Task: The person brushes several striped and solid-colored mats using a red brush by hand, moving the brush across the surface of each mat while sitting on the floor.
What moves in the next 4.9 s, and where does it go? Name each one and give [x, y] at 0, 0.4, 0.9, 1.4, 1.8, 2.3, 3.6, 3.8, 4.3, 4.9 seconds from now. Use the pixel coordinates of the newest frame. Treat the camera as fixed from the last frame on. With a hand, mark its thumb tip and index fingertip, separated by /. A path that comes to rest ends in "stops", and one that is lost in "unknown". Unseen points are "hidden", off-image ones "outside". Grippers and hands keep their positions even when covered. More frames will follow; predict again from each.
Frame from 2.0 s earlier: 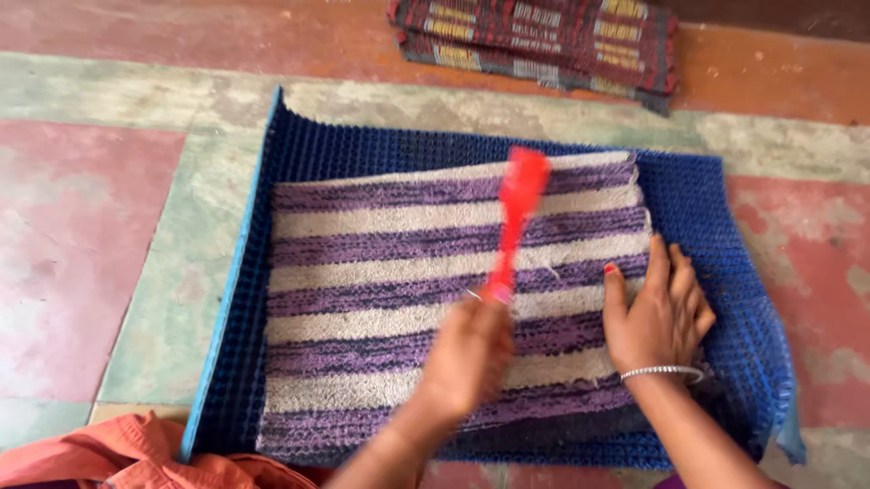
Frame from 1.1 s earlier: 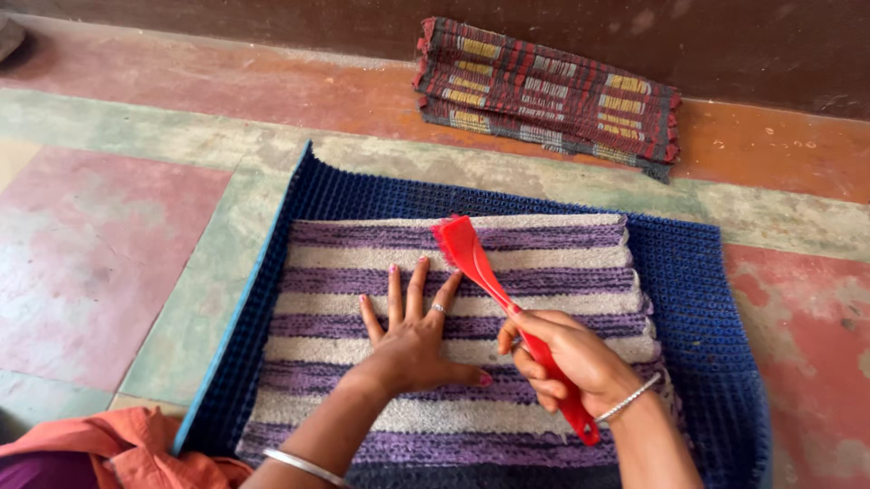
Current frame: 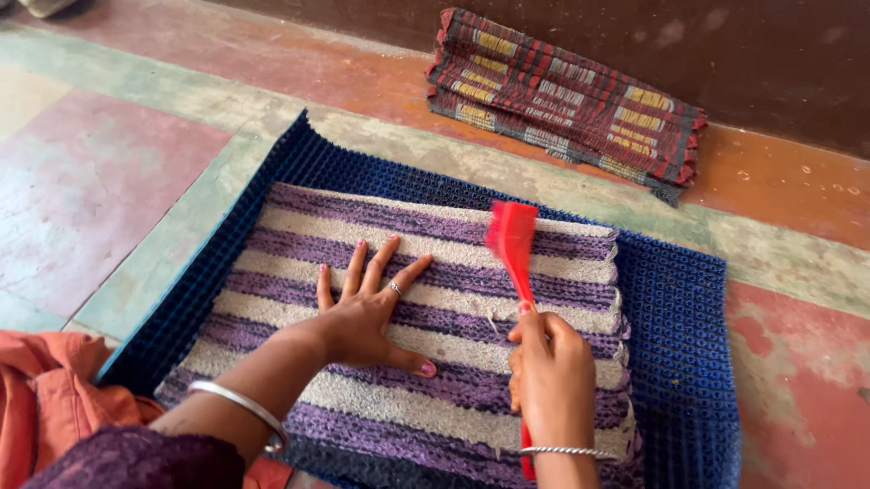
red hand brush: [526, 307] [501, 286] [479, 315] [507, 308] [511, 330] [520, 334] [507, 306] [559, 323] [534, 314] [613, 310]
left hand: [429, 381]/[426, 255] [430, 379]/[429, 255] [429, 376]/[422, 251] [430, 377]/[430, 253] [390, 391]/[429, 259] [407, 317]/[434, 236] [407, 340]/[408, 219] [398, 338]/[404, 221] [398, 338]/[403, 223] [374, 354]/[422, 223]
right hand: [513, 306]/[502, 341] [509, 288]/[493, 318] [470, 332]/[468, 366] [522, 309]/[511, 340] [510, 337]/[507, 373] [527, 328]/[515, 369] [512, 302]/[493, 335] [544, 310]/[525, 336] [526, 299]/[510, 334] [605, 304]/[586, 337]

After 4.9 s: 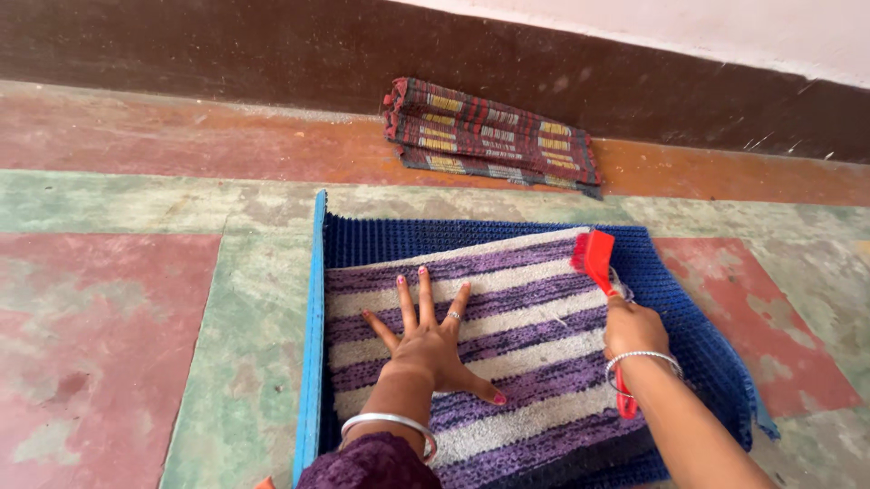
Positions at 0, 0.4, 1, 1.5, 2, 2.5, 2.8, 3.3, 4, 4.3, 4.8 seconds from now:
red hand brush: [612, 299] [574, 326] [599, 325] [581, 329] [605, 323] [591, 331] [567, 321] [579, 314] [580, 330] [565, 339] [629, 336]
left hand: [500, 410]/[463, 283] [501, 413]/[467, 283] [499, 410]/[469, 280] [497, 414]/[464, 287] [490, 410]/[458, 286] [490, 341]/[453, 282] [486, 348]/[452, 277] [485, 348]/[451, 277] [476, 369]/[455, 284] [482, 377]/[443, 286] [446, 332]/[421, 283]
right hand: [606, 297]/[598, 324] [579, 320]/[585, 357] [597, 318]/[603, 351] [578, 323]/[593, 355] [605, 322]/[604, 355] [589, 329]/[595, 373] [572, 326]/[578, 356] [582, 313]/[594, 348] [583, 335]/[584, 366] [559, 344]/[566, 347] [628, 351]/[625, 316]

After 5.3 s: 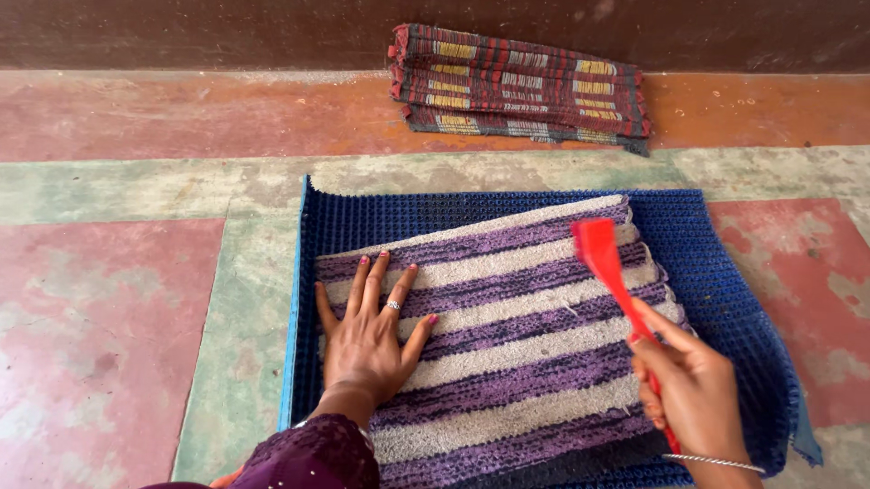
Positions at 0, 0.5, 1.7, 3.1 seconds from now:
red hand brush: [635, 318] [588, 320] [539, 333] [698, 293]
left hand: [432, 317]/[412, 260] [431, 317]/[411, 260] [433, 316]/[413, 260] [390, 300]/[339, 255]
right hand: [635, 343]/[634, 301] [594, 349]/[589, 301] [555, 360]/[538, 317] [688, 323]/[699, 281]

